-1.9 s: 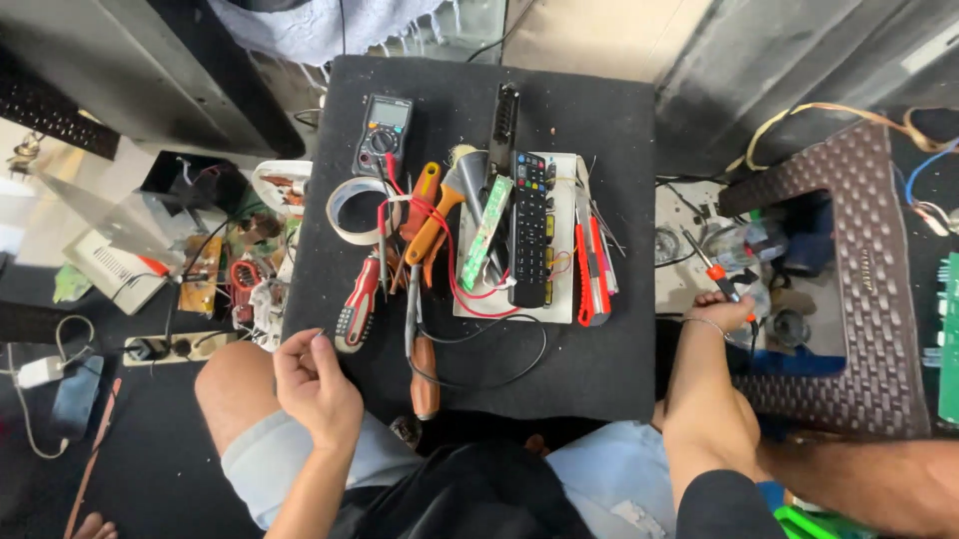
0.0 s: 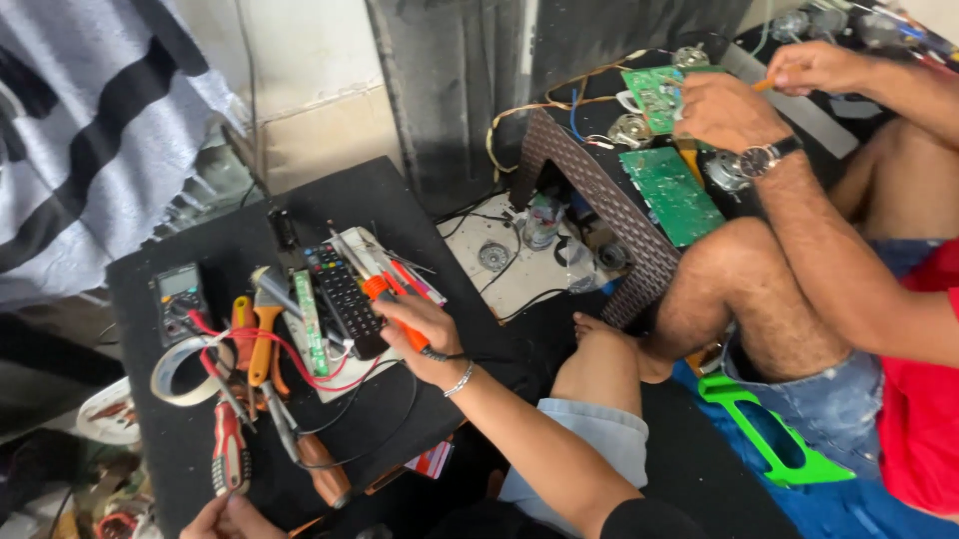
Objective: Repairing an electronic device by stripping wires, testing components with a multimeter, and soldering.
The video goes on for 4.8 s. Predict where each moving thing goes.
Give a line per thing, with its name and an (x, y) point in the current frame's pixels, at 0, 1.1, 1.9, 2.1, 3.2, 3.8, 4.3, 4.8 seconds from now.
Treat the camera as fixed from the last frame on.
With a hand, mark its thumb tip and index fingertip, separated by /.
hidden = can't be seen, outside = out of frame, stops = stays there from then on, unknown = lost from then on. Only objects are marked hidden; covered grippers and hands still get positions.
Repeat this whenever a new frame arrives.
orange soldering iron: (378, 289) (379, 198) (337, 188) (338, 191) (344, 230) (351, 269) (484, 194) (522, 270)
left hand: (231, 501)/(220, 501) (257, 500)/(255, 495) (260, 503)/(256, 498) (258, 499)/(253, 495) (313, 323)/(317, 316) (266, 364)/(271, 354) (220, 417)/(222, 412) (235, 452)/(237, 451)
right hand: (380, 331)/(375, 302) (396, 237)/(387, 211) (379, 225)/(345, 205) (382, 226)/(347, 207) (358, 274)/(362, 241) (355, 332)/(348, 278) (514, 199)/(510, 198) (547, 273)/(527, 273)

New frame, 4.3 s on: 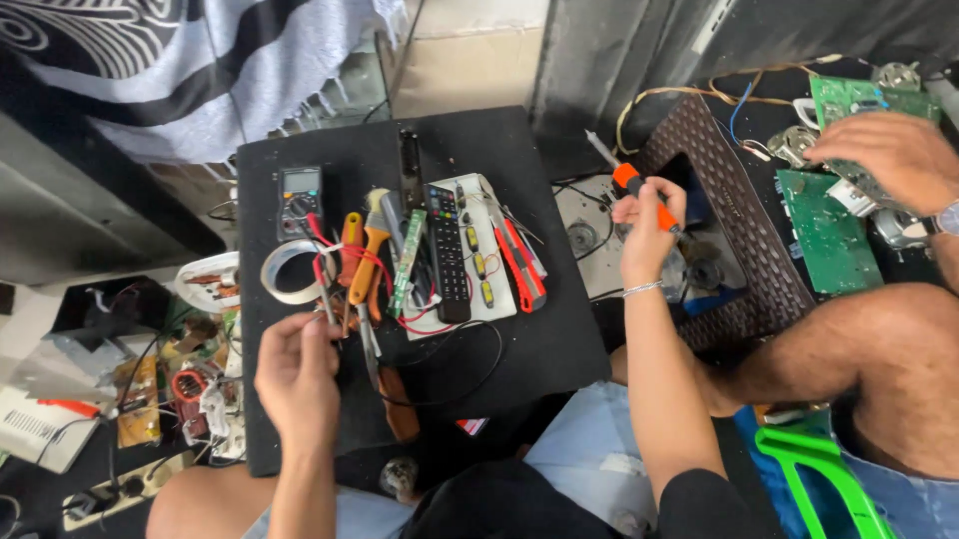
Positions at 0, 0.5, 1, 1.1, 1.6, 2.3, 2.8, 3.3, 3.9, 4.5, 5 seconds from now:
orange soldering iron: (626, 177) (601, 261) stops
left hand: (314, 323)/(317, 319) (316, 358)/(317, 358) (369, 349)/(371, 342) (367, 345)/(370, 339) (310, 342)/(315, 336) (306, 339)/(311, 332) (304, 338)/(309, 331) (305, 338)/(305, 330) (298, 342)/(300, 333) (295, 343)/(298, 334) (448, 338)/(451, 328)
right hand: (648, 190)/(643, 187) (625, 273)/(604, 265) (630, 222)/(616, 225) (630, 217)/(620, 218) (573, 312)/(586, 284) (571, 310)/(584, 282) (571, 309)/(583, 282) (541, 280)/(550, 256) (532, 286)/(533, 267) (534, 286)/(534, 268) (468, 329)/(449, 314)

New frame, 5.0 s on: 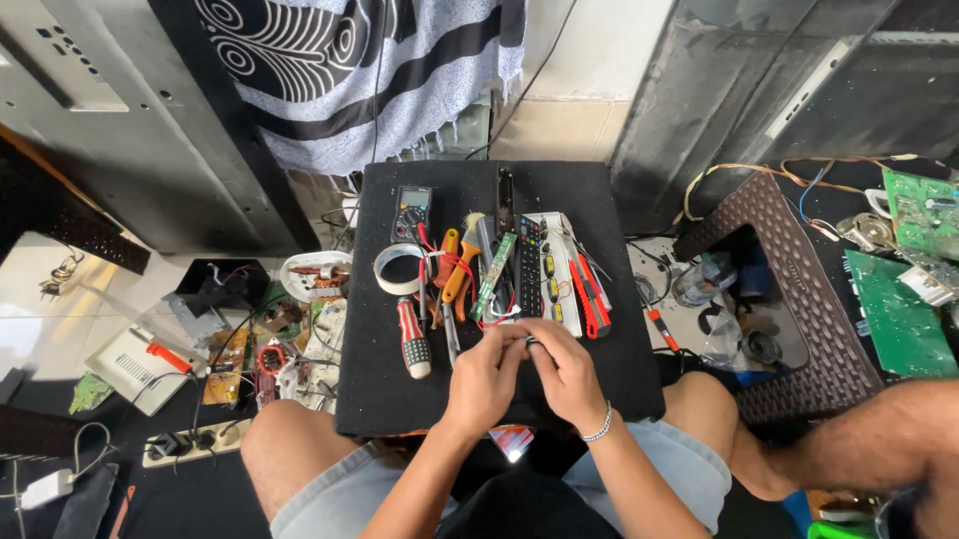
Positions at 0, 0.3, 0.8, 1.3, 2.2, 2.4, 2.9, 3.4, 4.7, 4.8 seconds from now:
narrow green circuit board: (493, 277) (493, 277) (493, 277) (493, 277) (493, 277) (493, 277) (528, 277) (526, 280) (497, 235) (503, 237)
black remote control with colored buttons: (529, 273) (529, 273) (529, 273) (529, 273) (529, 273) (529, 273) (529, 273) (529, 273) (501, 206) (506, 210)
thin piece of solder wire: (524, 340) (523, 341) (497, 320) (493, 321) hidden hidden hidden hidden hidden hidden
left hand: (518, 343)/(523, 334) (506, 349)/(509, 342) (476, 328)/(479, 322) (472, 311)/(474, 306) (435, 309)/(435, 301) (410, 320)/(410, 313) (382, 336)/(383, 330) stops
right hand: (535, 340)/(522, 323) (540, 335)/(528, 336) (594, 306)/(583, 300) (594, 313)/(601, 295) (578, 313)/(583, 296) (515, 320)/(512, 300) (573, 297)/(566, 292) (531, 317)/(546, 298) (494, 259)/(510, 238) (501, 259)/(519, 246)

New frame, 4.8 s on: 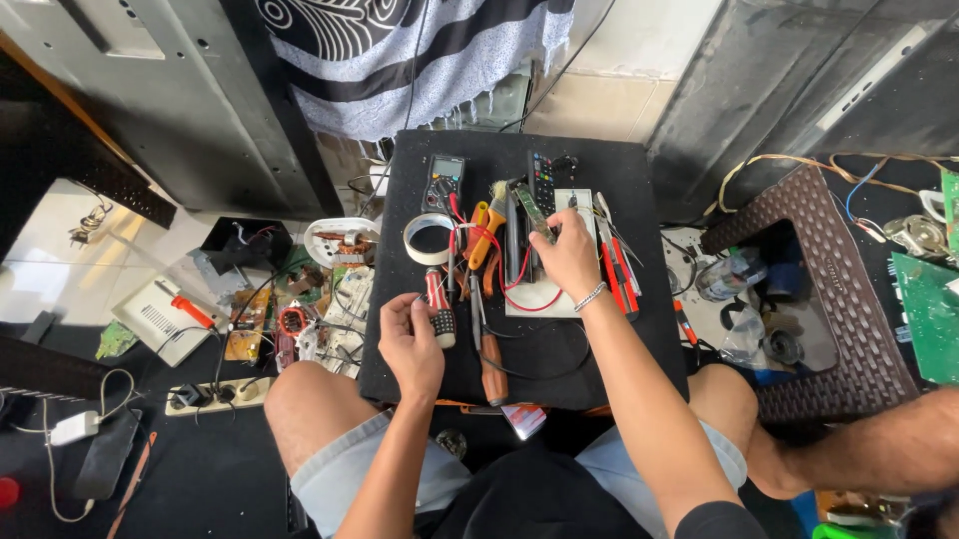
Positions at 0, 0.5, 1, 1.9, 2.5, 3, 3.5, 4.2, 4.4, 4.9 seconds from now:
orange soldering iron: (677, 305) (677, 305) (677, 305) (677, 305) hidden hidden (686, 303) (684, 315) (705, 304) (718, 243)
narrow green circuit board: (535, 214) (573, 242) (569, 266) (590, 271) stops
black remote control with colored buttons: (541, 186) (562, 236) stops
left hand: (414, 303)/(416, 297) (417, 303)/(418, 297) (415, 304)/(416, 298) (494, 302)/(494, 296) (482, 288)/(483, 282) (479, 303)/(478, 298) (431, 310)/(428, 309) (430, 309)/(428, 305) (430, 302)/(428, 298) (549, 264)/(545, 257)
right hand: (532, 236)/(550, 224) (581, 261)/(584, 237) (569, 275)/(563, 254) (634, 280)/(638, 270) (636, 280)/(638, 272) (692, 278)/(689, 269) (708, 321)/(692, 323) (709, 342)/(698, 338) (733, 328)/(715, 331) (755, 277)/(739, 258)

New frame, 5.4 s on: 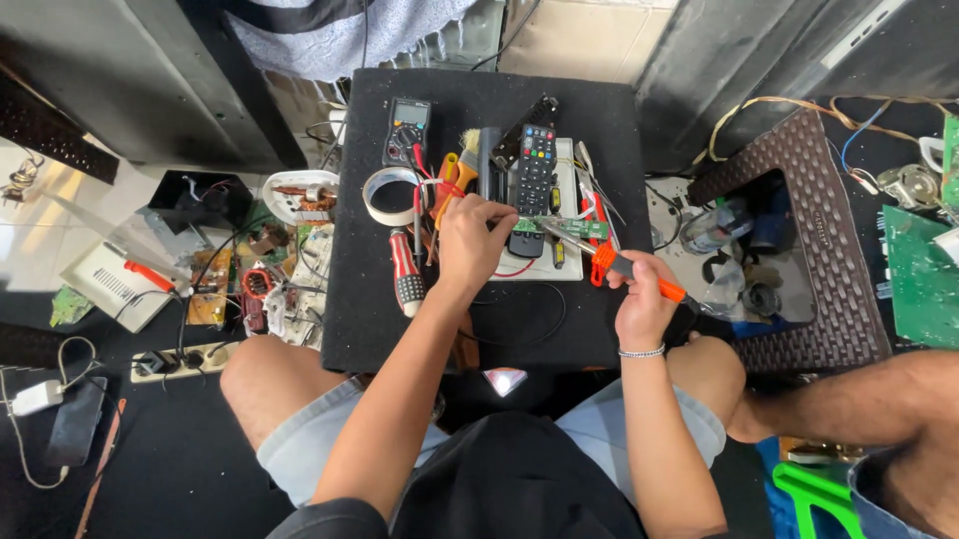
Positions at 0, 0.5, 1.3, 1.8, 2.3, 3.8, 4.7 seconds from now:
orange soldering iron: (604, 260) (599, 258) (600, 258) (597, 260) (593, 264) (645, 249) (628, 253)
right hand: (638, 264)/(623, 253) (630, 262)/(615, 255) (630, 263)/(617, 252) (626, 266)/(614, 257) (624, 268)/(611, 260) (680, 264)/(669, 254) (660, 260)/(650, 253)

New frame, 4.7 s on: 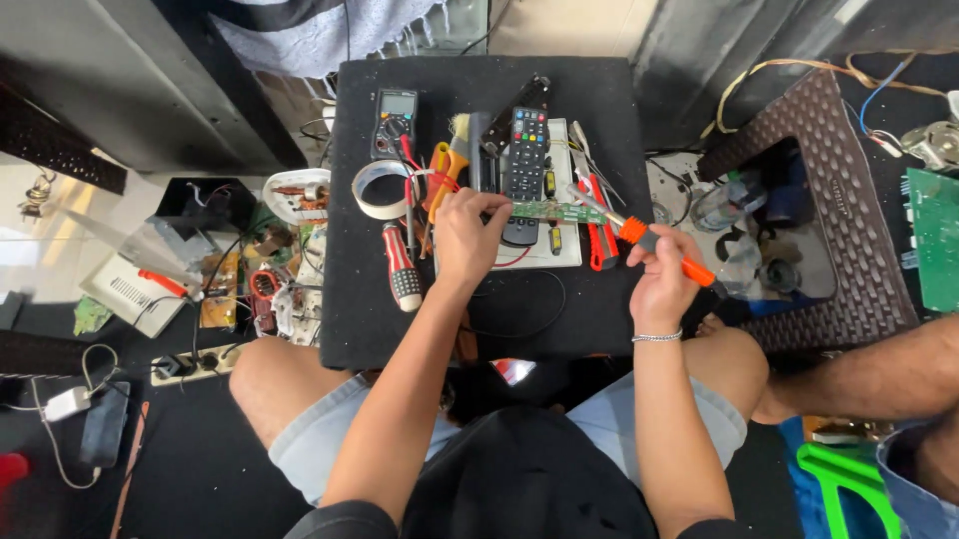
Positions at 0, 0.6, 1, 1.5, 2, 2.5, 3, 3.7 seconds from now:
orange soldering iron: (632, 231) (603, 248) stops
right hand: (667, 237)/(657, 229) (627, 249)/(619, 242) (623, 250)/(613, 243) stops

